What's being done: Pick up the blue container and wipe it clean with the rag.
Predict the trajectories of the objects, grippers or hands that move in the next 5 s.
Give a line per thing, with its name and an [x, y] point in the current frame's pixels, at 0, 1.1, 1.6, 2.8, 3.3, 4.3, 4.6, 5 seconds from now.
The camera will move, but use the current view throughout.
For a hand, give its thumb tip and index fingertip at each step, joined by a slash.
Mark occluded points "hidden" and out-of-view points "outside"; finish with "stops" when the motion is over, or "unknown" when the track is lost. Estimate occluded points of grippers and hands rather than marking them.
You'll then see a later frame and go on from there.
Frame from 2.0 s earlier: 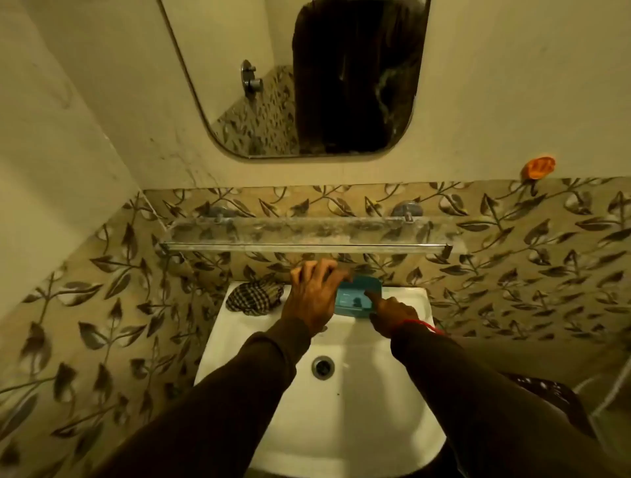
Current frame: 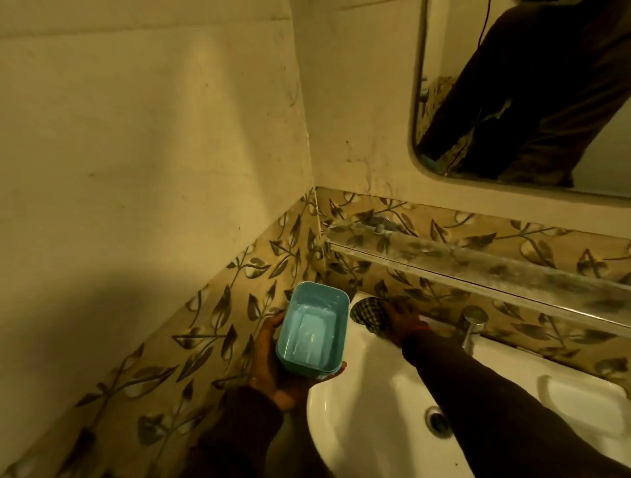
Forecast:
blue plastic container: [314, 330] [485, 333] [566, 357] [603, 373] [589, 356] [605, 330] outside outside
checkered rag: [371, 313] [485, 317] [544, 394] hidden [584, 332] [622, 350] outside outside
left hand: [288, 320]/[307, 311] [457, 304]/[505, 311] [522, 320]/[586, 334] [574, 324]/[626, 346] [546, 319]/[614, 339] [553, 292]/outside [594, 312]/outside [590, 307]/outside
right hand: [375, 329]/[384, 299] [491, 342]/[492, 296] [551, 410]/[525, 367] [606, 365]/[620, 332] [598, 341]/[591, 307] outside outside outside

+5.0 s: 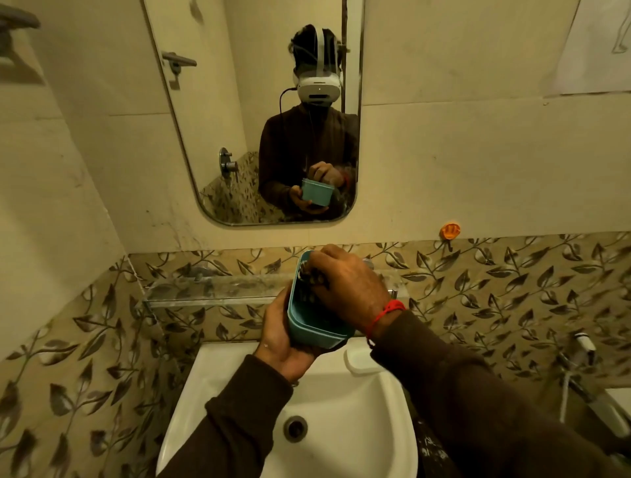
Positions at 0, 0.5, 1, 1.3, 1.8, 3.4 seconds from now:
blue plastic container: [319, 301] [317, 293] [326, 300] [325, 296] [327, 298] [277, 262]
checkered rag: [313, 279] [320, 274] hidden hidden hidden [322, 270]
left hand: [293, 283]/[326, 283] [294, 264]/[317, 268] [308, 263]/[327, 269] [304, 264]/[311, 252] [308, 266]/[320, 255] [238, 239]/[261, 228]
right hand: [309, 282]/[304, 259] [323, 287]/[311, 260] [333, 301]/[324, 260] [339, 303]/[325, 268] [330, 308]/[316, 266] [326, 288]/[316, 262]

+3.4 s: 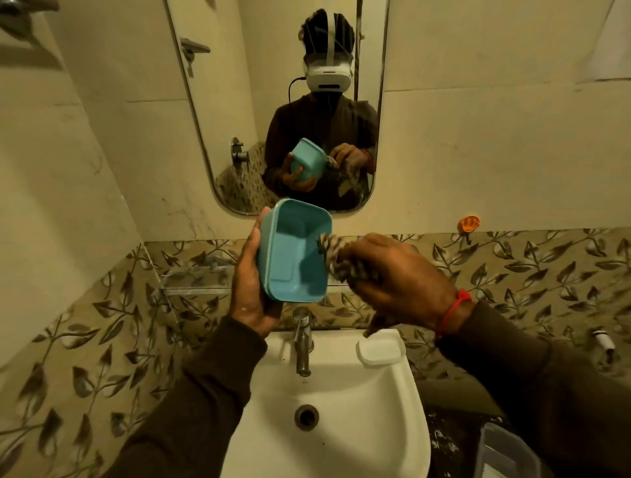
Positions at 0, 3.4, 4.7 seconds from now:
blue plastic container: [296, 251] [328, 293] [331, 272]
checkered rag: [343, 260] [335, 280] [338, 282]
left hand: [258, 228]/[279, 218] [306, 270]/[333, 271] [314, 253]/[347, 256]
right hand: [347, 278]/[337, 251] [335, 304]/[328, 275] [339, 259]/[335, 247]

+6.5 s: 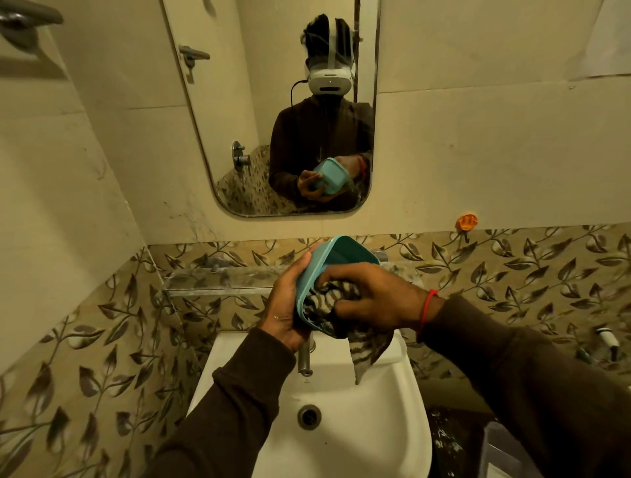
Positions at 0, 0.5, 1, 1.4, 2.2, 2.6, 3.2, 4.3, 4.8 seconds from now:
blue plastic container: [334, 283] [333, 283] [329, 282] [327, 287] [332, 286] [314, 281] [315, 276] [319, 267] [325, 277]
checkered rag: [343, 315] [354, 293] [325, 295] [325, 308] [331, 295] [340, 328] [305, 305] [325, 315] [327, 257]
left hand: [313, 253]/[334, 249] [317, 261]/[347, 263] [308, 265]/[334, 269] [320, 274]/[342, 284] [306, 255]/[315, 247] [283, 255]/[305, 251] [283, 258]/[316, 252] [290, 256]/[327, 257] [309, 261]/[340, 262]
right hand: [330, 306]/[312, 285] [339, 260]/[348, 241] [315, 299]/[305, 272] [317, 305]/[300, 286] [334, 305]/[328, 284] [316, 322]/[317, 306] [299, 313]/[286, 290] [308, 295]/[299, 291] [328, 252]/[337, 232]

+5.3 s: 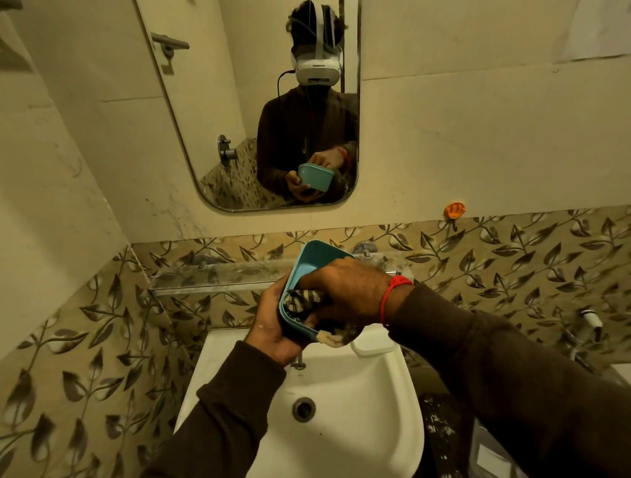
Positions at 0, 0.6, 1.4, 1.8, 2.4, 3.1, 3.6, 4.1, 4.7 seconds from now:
blue plastic container: [315, 288] [305, 275] [307, 275] [274, 256] [276, 255] [307, 283] [285, 266] [284, 254] [284, 254]
checkered rag: [313, 309] [313, 266] [324, 334] [357, 339] [309, 255] [338, 340] [295, 320] [267, 249] [264, 288]
left hand: [300, 273]/[325, 276] [288, 256]/[313, 257] [281, 247]/[291, 238] [237, 240]/[266, 236] [234, 244]/[275, 234] [278, 255]/[295, 256] [251, 248]/[289, 247] [263, 255]/[286, 243] [254, 246]/[288, 238]
right hand: [304, 318]/[293, 292] [309, 270]/[313, 244] [293, 310]/[297, 290] [339, 337]/[336, 327] [293, 256]/[297, 240] [300, 319]/[285, 304] [273, 289]/[264, 282] [272, 229]/[262, 223] [268, 264]/[254, 253]

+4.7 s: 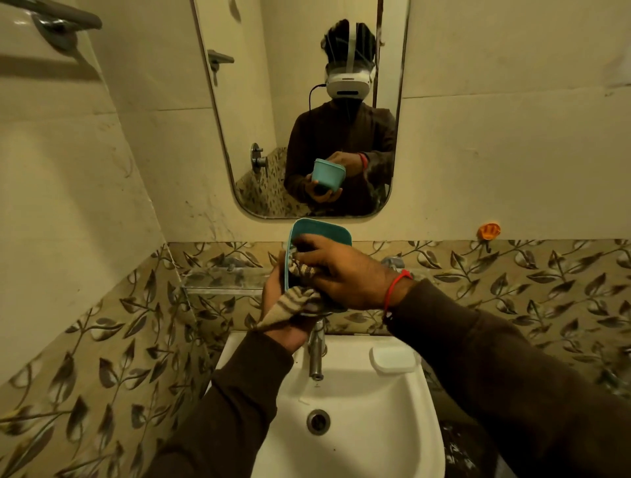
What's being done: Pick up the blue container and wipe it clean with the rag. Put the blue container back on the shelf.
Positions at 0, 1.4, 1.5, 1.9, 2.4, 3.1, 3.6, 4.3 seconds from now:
blue plastic container: [317, 264] [321, 272] [318, 269] [279, 259] [294, 253] [263, 259] stops
checkered rag: [297, 296] [333, 326] [325, 317] [352, 274] [346, 294] [308, 280] [303, 282] [377, 308]
left hand: [288, 254]/[322, 248] [292, 254]/[315, 255] [286, 254]/[318, 254] [239, 256]/[268, 244] [254, 264]/[253, 250] [229, 257]/[240, 257] [232, 258]/[240, 263] [338, 324]/[341, 327]
right hand: [303, 273]/[289, 261] [312, 290]/[300, 287] [314, 279]/[299, 283] [350, 240]/[341, 247] [325, 244]/[332, 246] [292, 246]/[290, 245] [286, 254]/[288, 247] [379, 266]/[368, 276]

